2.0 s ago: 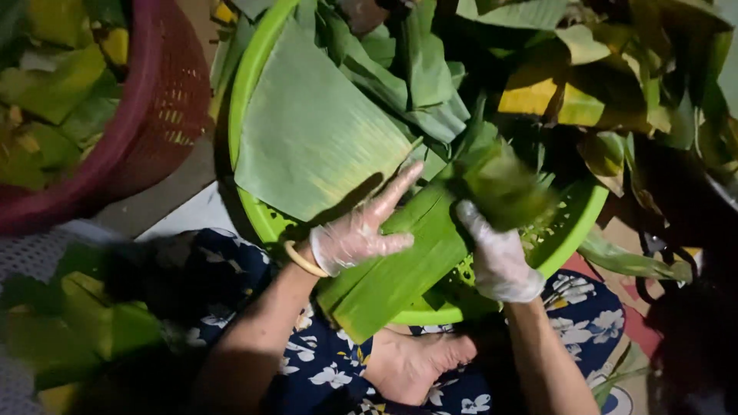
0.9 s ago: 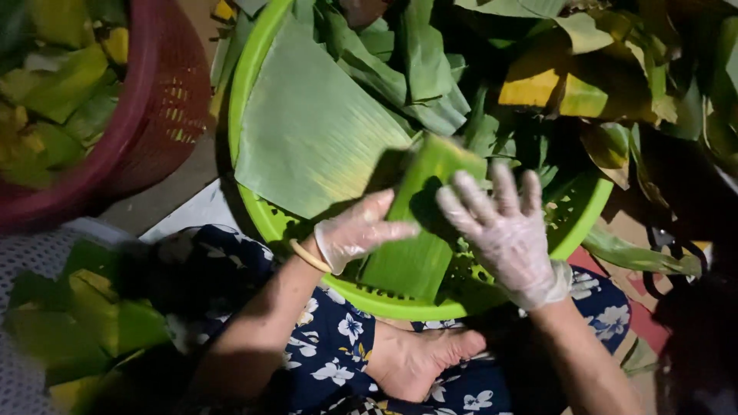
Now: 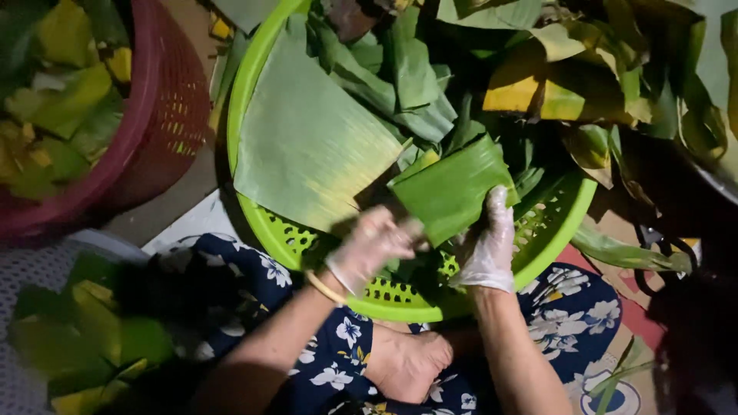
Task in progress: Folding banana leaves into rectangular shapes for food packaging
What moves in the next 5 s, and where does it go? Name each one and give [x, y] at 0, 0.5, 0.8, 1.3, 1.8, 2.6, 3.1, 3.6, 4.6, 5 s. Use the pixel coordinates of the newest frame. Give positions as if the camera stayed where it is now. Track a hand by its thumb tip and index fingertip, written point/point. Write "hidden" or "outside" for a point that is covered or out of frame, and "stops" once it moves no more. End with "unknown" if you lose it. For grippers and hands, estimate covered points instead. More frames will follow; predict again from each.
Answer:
glossy green banana leaf: [452, 190] [467, 222] [443, 239] [354, 175] hidden hidden hidden hidden hidden hidden
pale green banana leaf sheet: hidden [722, 88] [722, 88] [722, 88] [722, 88] [722, 88] [707, 41] [354, 134] [295, 123] [342, 140]
left hand: [418, 219]/[414, 228] [433, 244]/[429, 228] [459, 221]/[453, 184] [344, 230]/[360, 175] [511, 314]/[453, 276] [398, 235]/[397, 190] [389, 201]/[389, 170] [312, 166]/[306, 163] [247, 139]/[228, 126] [280, 145]/[265, 137]
right hand: [489, 183]/[499, 185] [483, 206]/[490, 189] [463, 216]/[470, 205] [561, 214]/[548, 190] [716, 124]/outside [471, 185]/[477, 162] [653, 81]/[660, 76] [460, 184]/[460, 167] [497, 170]/[509, 149] [489, 134]/[502, 137]

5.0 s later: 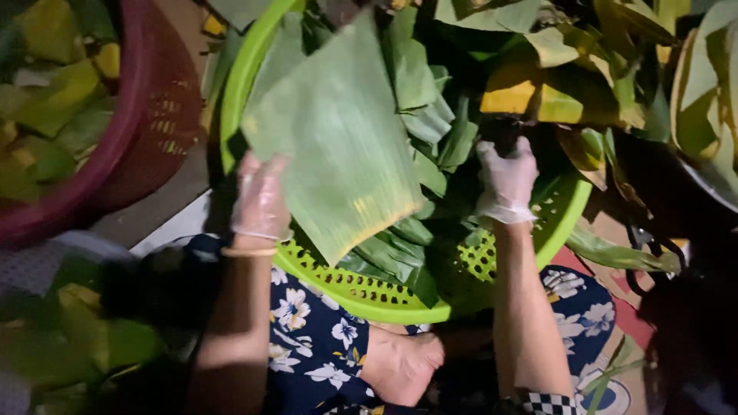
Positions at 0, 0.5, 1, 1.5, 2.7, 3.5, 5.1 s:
pale green banana leaf sheet: [337, 144] [337, 144] [335, 145] [343, 147] [356, 135] [385, 143] [409, 228]
dark green banana leaf scrap: hidden [472, 163] [481, 176] [472, 186] [390, 159] hidden hidden
left hand: [274, 150]/[258, 141] [283, 150]/[276, 139] [290, 162]/[283, 148] [299, 160]/[300, 150] [345, 175]/[338, 158] [368, 198]/[350, 142] [399, 234]/[377, 205]
right hand: [484, 140]/[496, 142] [481, 182]/[496, 174] [474, 200]/[485, 205] [473, 209]/[517, 169] [390, 185]/[414, 151] [387, 182]/[416, 156] [448, 215]/[433, 192]

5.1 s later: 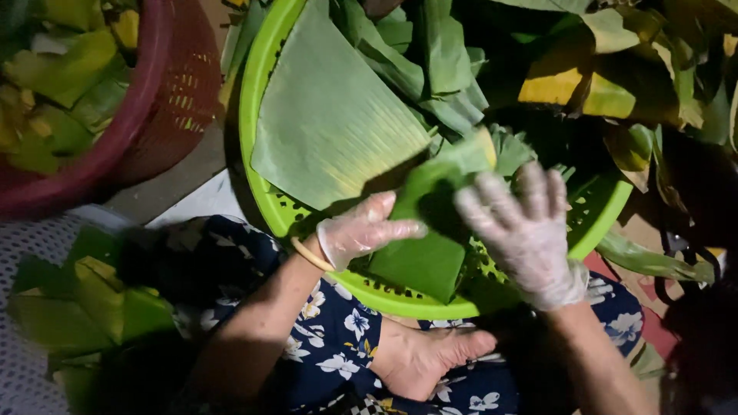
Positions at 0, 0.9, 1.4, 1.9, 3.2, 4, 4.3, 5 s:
pale green banana leaf sheet: [432, 225] [445, 242] [396, 208] [443, 296] hidden hidden hidden hidden
left hand: [418, 228]/[395, 196] [441, 210]/[418, 168] [358, 210]/[367, 191] [440, 253]/[442, 256] [531, 357]/[506, 300] [374, 157]/[392, 149] [372, 153]/[392, 143] [636, 40]/[678, 16]
right hand: [471, 211]/[459, 186] [462, 222]/[466, 215] [563, 244]/[584, 237] [465, 261]/[464, 261] [469, 244]/[465, 234] [706, 95]/[721, 99] [734, 102]/outside outside

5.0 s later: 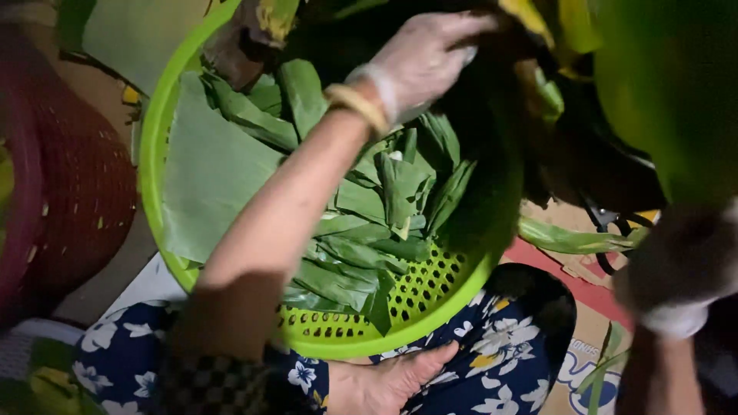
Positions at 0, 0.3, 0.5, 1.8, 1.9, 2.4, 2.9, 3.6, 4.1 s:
large pale green banana leaf sheet: [669, 98] [406, 228] [328, 217] [236, 192] [236, 192] [236, 192] [236, 192] [270, 177] [283, 172]
left hand: [465, 56]/[495, 27] [335, 199]/[352, 173] [274, 246]/[262, 213] [416, 190]/[404, 170] [425, 180]/[405, 164] [429, 170]/[407, 161] [337, 262]/[310, 219] [185, 217]/[176, 196] [205, 209]/[197, 181]
right hand: [674, 197]/[705, 208] [375, 333]/[380, 326] [400, 271]/[393, 247] [444, 243]/[434, 222] [440, 233]/[436, 214] [496, 197]/[492, 186] [412, 232]/[422, 196] [379, 227]/[412, 199] [361, 232]/[387, 210]

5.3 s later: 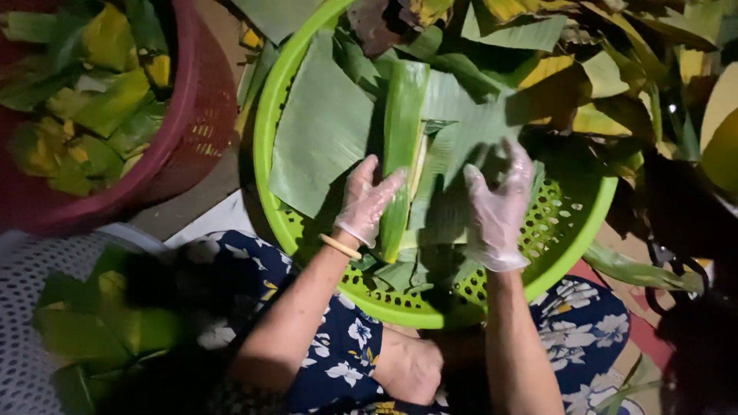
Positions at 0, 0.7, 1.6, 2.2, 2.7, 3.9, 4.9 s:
large pale green banana leaf sheet: [438, 156] [450, 200] [488, 219] [464, 249] [473, 259] [298, 230] hidden
left hand: [408, 174]/[392, 167] [447, 219]/[411, 192] [419, 212]/[447, 191] [465, 245]/[455, 209] [485, 246]/[485, 228] [468, 349]/[463, 301] [536, 341]/[487, 283]
right hand: [455, 169]/[492, 138] [469, 253]/[482, 204] [503, 271]/[488, 239] [522, 239]/[490, 211] [491, 269]/[490, 221] [463, 235]/[467, 200] [525, 224]/[525, 197]

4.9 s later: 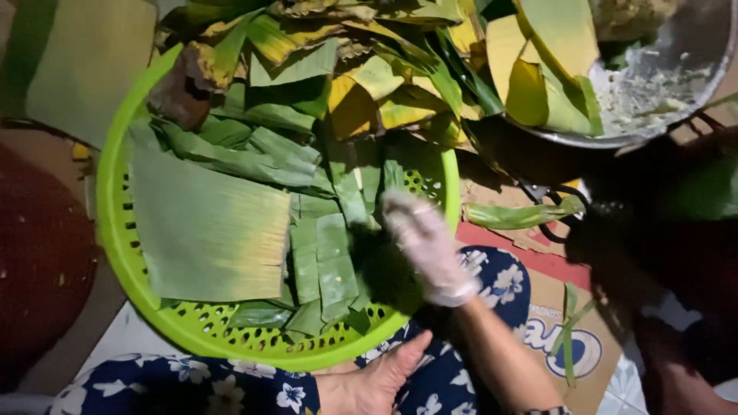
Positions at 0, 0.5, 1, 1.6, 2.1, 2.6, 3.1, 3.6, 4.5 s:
yellow-green banana leaf sheet: [542, 69] [622, 36] [356, 181] [295, 226] [285, 208] [249, 206] [233, 200] [239, 191] [272, 183]
green banana leaf strips: hidden hidden hidden hidden hidden hidden [360, 158] [289, 179] [268, 197]
left hand: [417, 335]/[375, 293] [424, 325]/[393, 296] [360, 354]/[347, 259] [211, 254]/[184, 222] [218, 294]/[205, 257] [177, 260]/[148, 249] [181, 265]/[162, 247] [195, 256]/[179, 247] [241, 237]/[227, 227]
right hand: [393, 222]/[383, 197] [674, 145]/[691, 112] [441, 206]/[433, 212] [402, 230]/[387, 239] [382, 234]/[358, 231] [392, 194]/[398, 163] [392, 146]/[398, 147] [314, 186]/[320, 168] [309, 221]/[336, 172]

